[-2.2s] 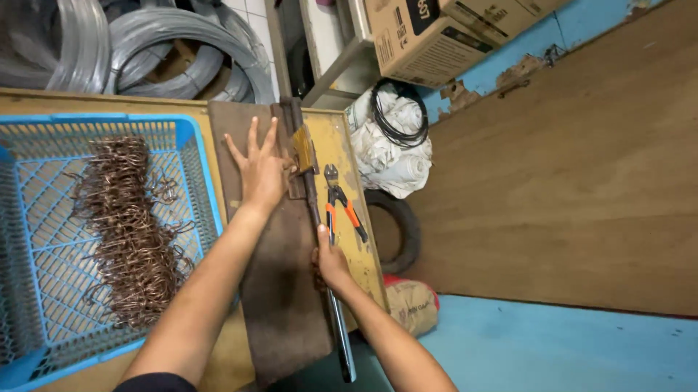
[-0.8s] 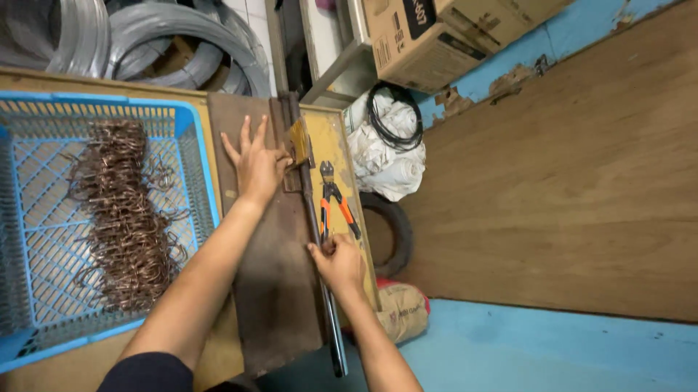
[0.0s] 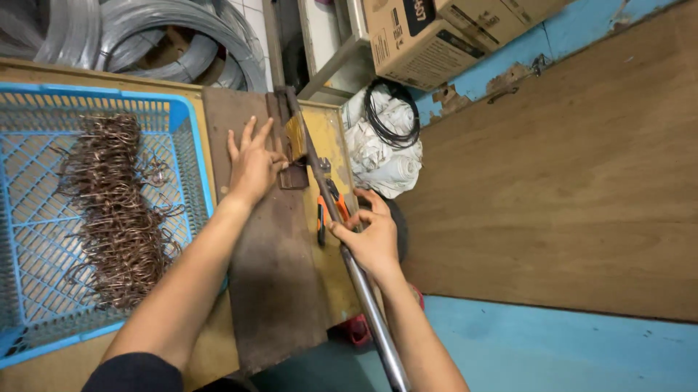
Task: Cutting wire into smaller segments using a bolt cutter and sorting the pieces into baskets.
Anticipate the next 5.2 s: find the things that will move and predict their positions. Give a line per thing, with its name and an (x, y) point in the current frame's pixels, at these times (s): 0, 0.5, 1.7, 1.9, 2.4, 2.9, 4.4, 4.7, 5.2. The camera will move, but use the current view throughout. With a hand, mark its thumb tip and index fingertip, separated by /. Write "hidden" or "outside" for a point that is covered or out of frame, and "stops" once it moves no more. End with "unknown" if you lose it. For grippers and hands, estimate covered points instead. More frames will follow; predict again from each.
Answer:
long metal lever of bending press: (336, 220) (329, 227) (312, 221) stops
small copper wire piece: (291, 163) (289, 198) (109, 140) (116, 145) hidden hidden hidden hidden hidden
small copper wire piece: hidden hidden hidden hidden hidden hidden outside (77, 222) (207, 184)
left hand: (288, 162)/(289, 165) (279, 201)/(277, 197) (94, 148)/(96, 141) (100, 148)/(99, 138) (40, 197)/(50, 184) outside outside (40, 244)/(44, 234) (183, 192)/(181, 186)
right hand: (334, 228)/(347, 230) (325, 236)/(339, 237) (133, 152)/(126, 143) (136, 153)/(129, 146) (110, 134)/(98, 124) outside outside (109, 208)/(120, 201) (284, 202)/(297, 189)

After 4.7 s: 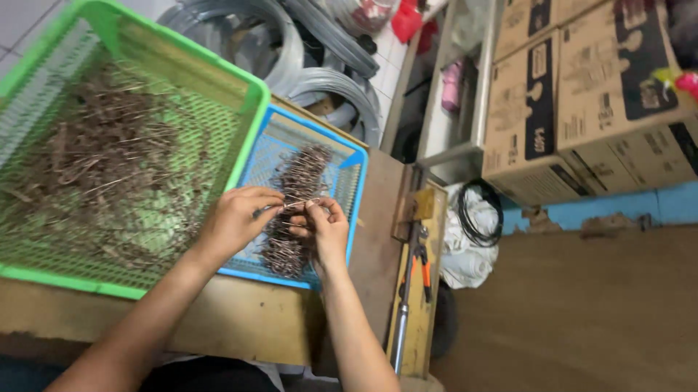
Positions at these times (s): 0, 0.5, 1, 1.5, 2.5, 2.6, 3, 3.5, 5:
long metal lever of bending press: (407, 281) (407, 281) (405, 284) (420, 286) (429, 286) (430, 286) (427, 287) (427, 287) (418, 290)
small copper wire piece: (294, 205) (368, 213) (403, 213) (400, 215) (402, 217) (405, 217) (402, 216) (406, 222) (412, 222)
left hand: (279, 209)/(285, 205) (352, 212)/(353, 208) (391, 212)/(390, 209) (390, 212)/(386, 209) (398, 209)/(394, 211) (402, 215)/(397, 213) (400, 214)/(395, 212) (403, 220)/(402, 218) (407, 221)/(408, 217)
right hand: (309, 203)/(313, 202) (404, 248)/(417, 242) (399, 288)/(407, 296) (415, 292)/(423, 301) (424, 294)/(433, 300) (425, 295)/(433, 300) (422, 295)/(430, 299) (421, 296)/(429, 299) (427, 272)/(404, 304)

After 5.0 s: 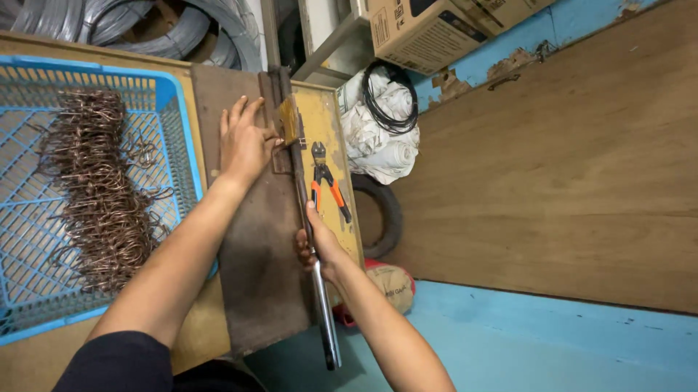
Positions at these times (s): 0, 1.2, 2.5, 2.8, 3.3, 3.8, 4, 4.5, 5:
long metal lever of bending press: (309, 223) (304, 211) (305, 213) (305, 215) (303, 217) (307, 229) (322, 223) (332, 216) (304, 237)
small copper wire piece: (284, 143) (281, 141) (281, 143) (282, 144) (282, 149) (282, 146) (278, 150) (283, 168) (246, 208)
left hand: (278, 144)/(277, 138) (276, 127)/(276, 122) (276, 135)/(269, 124) (280, 132)/(270, 128) (274, 137)/(269, 134) (277, 146)/(276, 142) (276, 153)/(275, 147) (280, 167)/(276, 162) (232, 210)/(231, 203)
right hand: (312, 200)/(299, 244) (305, 201)/(296, 246) (304, 207)/(291, 244) (304, 205)/(292, 247) (302, 216)/(298, 237) (305, 242)/(318, 250) (318, 234)/(329, 242) (329, 227)/(336, 229) (298, 239)/(310, 242)

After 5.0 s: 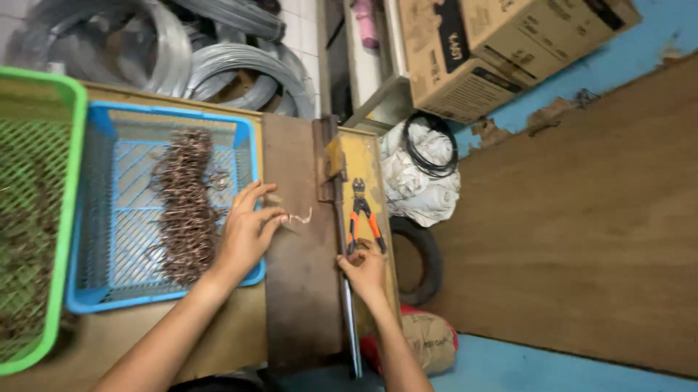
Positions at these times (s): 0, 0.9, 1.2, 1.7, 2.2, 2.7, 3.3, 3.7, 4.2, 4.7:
long metal lever of bending press: (344, 256) (340, 240) (340, 240) (340, 240) (340, 240) (340, 240) (345, 252) (344, 245) (367, 232) (360, 237)
small copper wire piece: hidden hidden hidden hidden hidden (143, 220) (304, 184) (313, 174) (316, 174) (324, 171)
left hand: (286, 218)/(286, 213) (205, 246)/(210, 239) (91, 270)/(104, 255) outside outside (111, 233)/(118, 224) (284, 191)/(287, 186) (301, 173)/(302, 168) (307, 171)/(305, 171) (319, 172)/(319, 170)
right hand: (339, 257)/(349, 262) (246, 247)/(238, 235) (170, 227)/(165, 221) outside outside (165, 218)/(171, 214) (343, 256)/(353, 259) (342, 260)/(350, 260) (370, 248)/(374, 248) (361, 255)/(367, 254)

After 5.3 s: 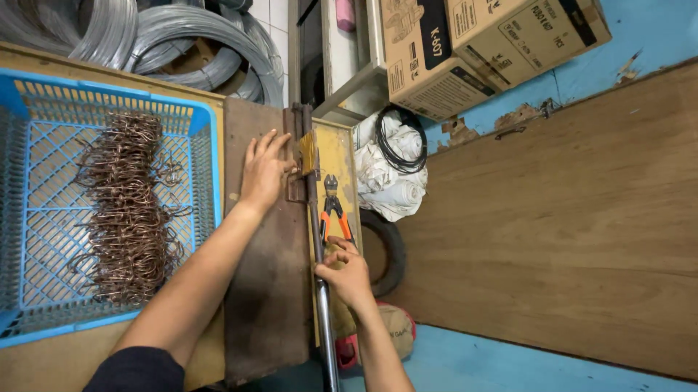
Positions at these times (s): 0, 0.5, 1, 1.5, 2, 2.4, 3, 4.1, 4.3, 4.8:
left hand: (297, 170)/(297, 168) (301, 169)/(301, 165) (301, 169)/(300, 165) (302, 169)/(301, 166) (301, 159)/(302, 144) (301, 159)/(301, 148) (305, 161)/(298, 165) (298, 159)/(291, 159) (297, 159)/(291, 157) (295, 175)/(298, 170)
right hand: (317, 269)/(323, 266) (333, 231)/(295, 253) (326, 223)/(317, 264) (314, 230)/(303, 272) (316, 232)/(301, 271) (314, 232)/(299, 270) (316, 234)/(302, 270) (318, 234)/(305, 270) (307, 243)/(307, 261) (316, 256)/(326, 263)

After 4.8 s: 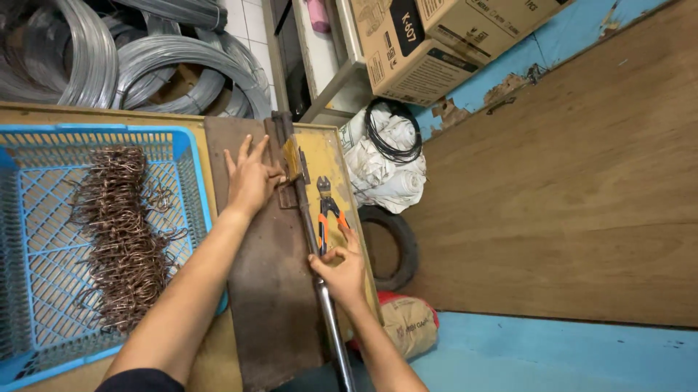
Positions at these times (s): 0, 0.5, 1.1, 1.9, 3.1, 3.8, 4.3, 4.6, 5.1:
long metal lever of bending press: (313, 248) (334, 235) (312, 249) (314, 238) stops
small copper wire piece: (286, 181) (290, 191) (262, 192) (122, 166) hidden hidden hidden hidden hidden
left hand: (283, 180)/(284, 175) (288, 192)/(286, 192) (250, 193)/(250, 191) (110, 166)/(108, 163) (89, 154)/(91, 145) outside outside outside outside
right hand: (311, 258)/(323, 263) (333, 242)/(343, 243) (311, 259)/(322, 263) (142, 174)/(135, 161) (148, 156)/(134, 147) outside outside outside outside

